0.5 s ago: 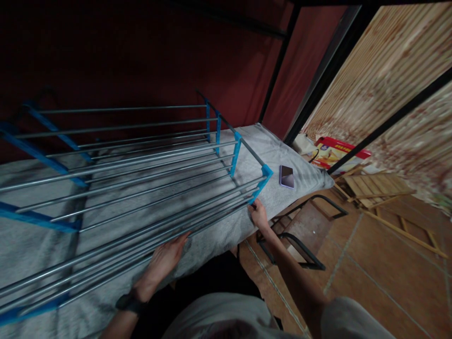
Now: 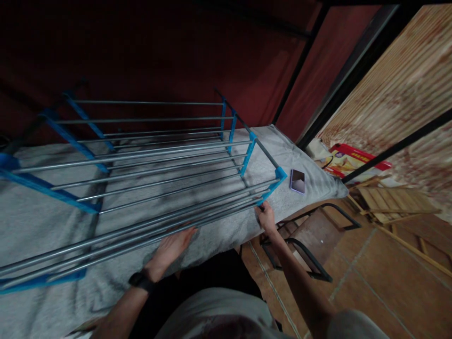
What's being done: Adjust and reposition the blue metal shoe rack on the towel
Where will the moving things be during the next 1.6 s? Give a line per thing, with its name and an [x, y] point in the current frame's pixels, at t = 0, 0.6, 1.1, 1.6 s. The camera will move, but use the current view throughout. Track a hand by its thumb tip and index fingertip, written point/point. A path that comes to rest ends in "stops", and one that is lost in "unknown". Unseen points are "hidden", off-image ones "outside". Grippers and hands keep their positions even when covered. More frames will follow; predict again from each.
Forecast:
blue and metal shoe rack: [161, 171] [185, 173] stops
left hand: [193, 233]/[196, 229] [186, 237]/[193, 235] [180, 247]/[186, 237] [72, 293]/[65, 284]
right hand: [257, 209]/[257, 207] [248, 228]/[247, 221] [209, 233]/[202, 229] [207, 234]/[202, 230]

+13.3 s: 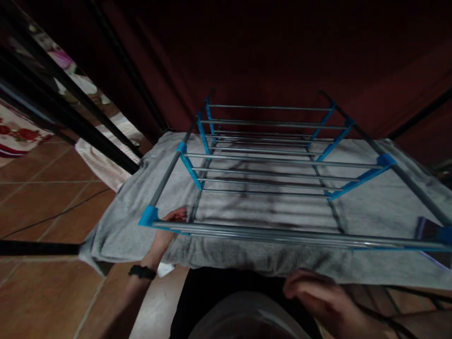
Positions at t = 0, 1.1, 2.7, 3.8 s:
left hand: [185, 219]/[185, 212] [196, 239]/[192, 235] unknown
right hand: [307, 295]/[293, 297] [236, 240]/[233, 236] [241, 245]/[238, 241] [241, 245]/[237, 241]

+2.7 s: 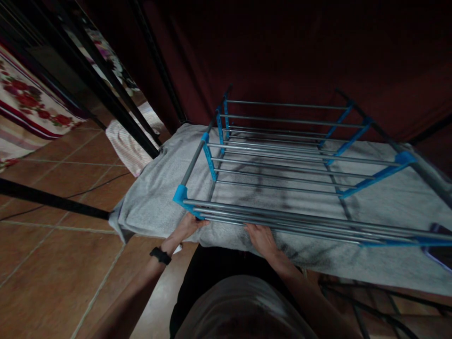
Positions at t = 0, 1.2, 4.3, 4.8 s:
right hand: [248, 229]/[244, 226] [247, 229]/[244, 226] [360, 252]/[362, 244] [364, 251]/[375, 241]

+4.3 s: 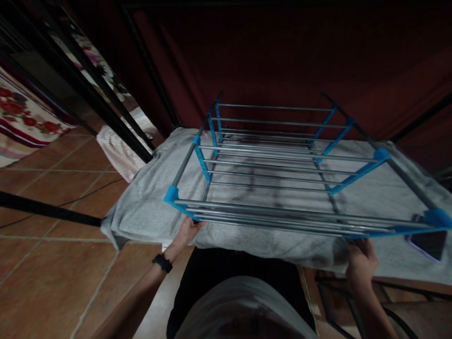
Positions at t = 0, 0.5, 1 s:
left hand: [207, 221]/[201, 223] [205, 224]/[203, 217] [192, 203]/[190, 196]
right hand: [350, 245]/[351, 238] [353, 244]/[363, 234] unknown

